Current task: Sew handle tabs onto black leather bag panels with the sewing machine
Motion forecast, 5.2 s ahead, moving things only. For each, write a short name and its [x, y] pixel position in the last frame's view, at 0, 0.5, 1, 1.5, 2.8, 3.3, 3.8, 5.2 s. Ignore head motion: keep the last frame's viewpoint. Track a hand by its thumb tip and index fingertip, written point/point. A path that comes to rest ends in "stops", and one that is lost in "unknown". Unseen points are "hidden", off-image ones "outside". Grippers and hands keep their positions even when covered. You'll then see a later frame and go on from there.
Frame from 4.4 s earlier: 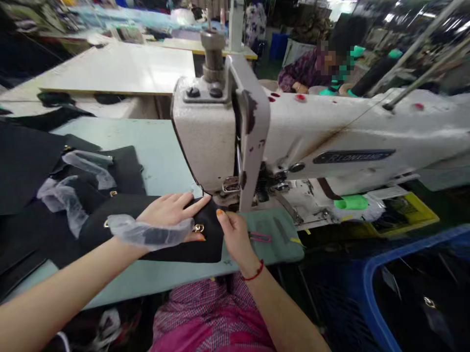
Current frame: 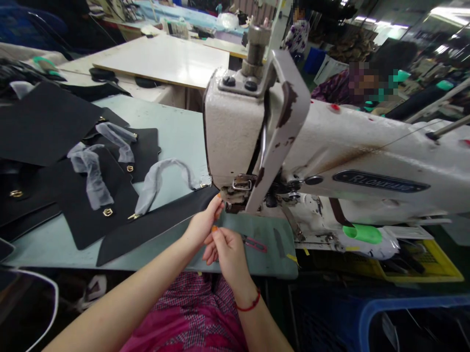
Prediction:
black leather bag panel with wrapped handle: [158, 223] [162, 243] [162, 247] [191, 268] [210, 267] [208, 262] hidden [220, 166]
black leather bag panel with wrapped handle: [94, 198] [94, 198] [94, 198] [94, 198] [94, 198] [94, 198] [94, 198] [78, 251]
left hand: [223, 197]/[224, 214] [218, 218]/[224, 229] unknown
right hand: [215, 227]/[207, 244] [230, 219]/[224, 229] [215, 204]/[212, 223] [221, 210]/[228, 227] unknown

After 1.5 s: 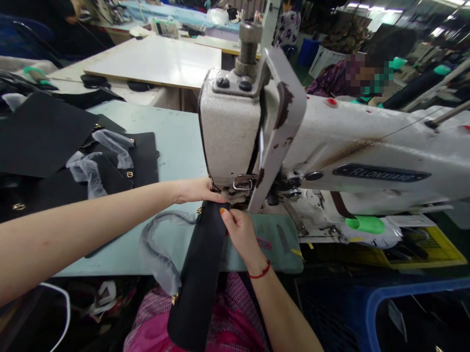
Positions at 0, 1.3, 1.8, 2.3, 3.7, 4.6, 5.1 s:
black leather bag panel with wrapped handle: [198, 269] [216, 267] [214, 262] hidden [220, 166] stops
black leather bag panel with wrapped handle: [92, 191] [92, 191] [92, 191] [92, 191] [115, 250] [129, 293] [193, 263]

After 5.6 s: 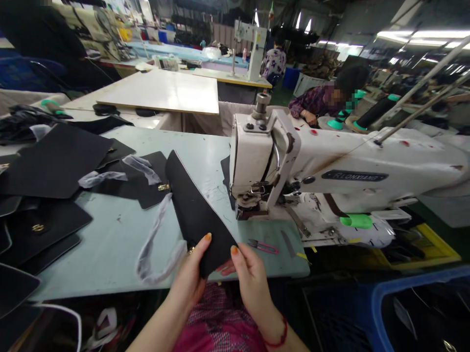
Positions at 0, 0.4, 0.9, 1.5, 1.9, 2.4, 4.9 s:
black leather bag panel with wrapped handle: [227, 178] hidden hidden hidden hidden hidden [201, 158]
black leather bag panel with wrapped handle: [197, 215] [218, 188] [219, 195] [219, 203] [219, 202] [216, 201] [198, 226]
pink thread snips: [263, 246] [263, 246] [263, 246] [263, 246] [263, 246] [263, 246] [236, 216]
left hand: [211, 235]/[213, 231] [224, 204]/[225, 205] [227, 199]/[228, 201] [228, 208]/[226, 210] [226, 205]/[225, 208] [224, 204]/[223, 205] [208, 156]/[211, 168]
right hand: [231, 247]/[221, 257] [239, 217]/[231, 230] [240, 213]/[231, 224] [235, 215]/[227, 229] [235, 210]/[224, 224] [233, 209]/[221, 223] [235, 223]/[234, 226]

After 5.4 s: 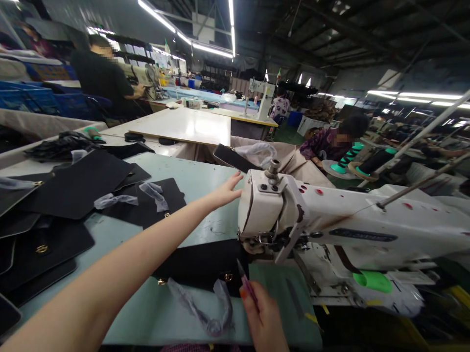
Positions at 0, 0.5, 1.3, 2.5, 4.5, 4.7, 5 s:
black leather bag panel with wrapped handle: [200, 266] [200, 266] [196, 282] [193, 261] [201, 254] [212, 251] [208, 254]
pink thread snips: [247, 284] [261, 270] [278, 289] stops
left hand: [245, 182]/[246, 175] outside/[212, 348] [211, 278]/[222, 272] [215, 253]/[219, 244] [223, 236]/[225, 228] [216, 248]/[212, 244] [235, 283]/[233, 291]
right hand: [247, 290]/[241, 295] [252, 275]/[246, 279] [243, 274]/[248, 296] [245, 281]/[236, 299] [243, 256]/[238, 278] stops

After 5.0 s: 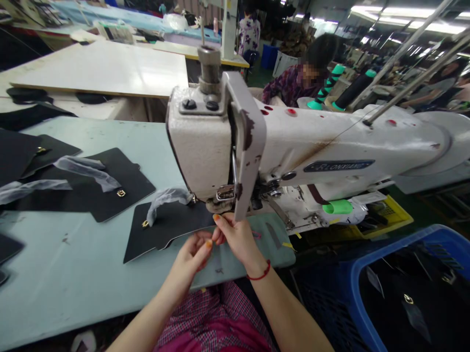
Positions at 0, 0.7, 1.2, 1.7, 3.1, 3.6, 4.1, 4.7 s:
black leather bag panel with wrapped handle: [173, 223] [165, 225] [164, 228] [164, 225] [180, 261] [171, 271] [190, 282] [205, 282]
left hand: [211, 241]/[212, 247] [211, 217]/[207, 231] [212, 216]/[205, 232] [211, 207]/[202, 224] [195, 222]/[202, 228] unknown
right hand: [215, 215]/[215, 233] [216, 216]/[217, 232] [217, 214]/[216, 229] [216, 228]/[211, 242] [220, 222]/[207, 225] [206, 218]/[198, 227] [211, 219]/[215, 237] [212, 229]/[216, 247]

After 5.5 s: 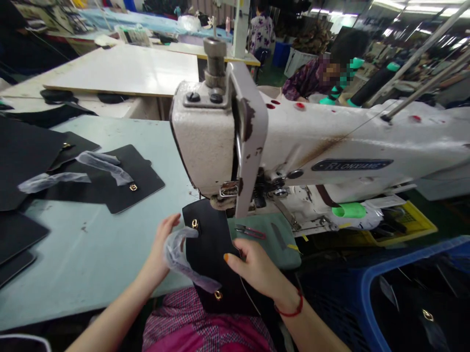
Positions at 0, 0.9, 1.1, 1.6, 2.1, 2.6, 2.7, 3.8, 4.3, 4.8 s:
black leather bag panel with wrapped handle: [214, 256] [217, 281] [216, 280] [219, 280] [216, 280] [214, 285] [213, 285] [206, 257] [205, 241] [201, 235]
right hand: [225, 251]/[226, 259] [224, 256]/[229, 273] [225, 255]/[231, 272] [231, 260]/[240, 275] [229, 259]/[239, 277] [230, 257]/[236, 279] [230, 257]/[235, 278] [224, 225]/[231, 243] [222, 213]/[220, 230] [221, 207]/[215, 222]

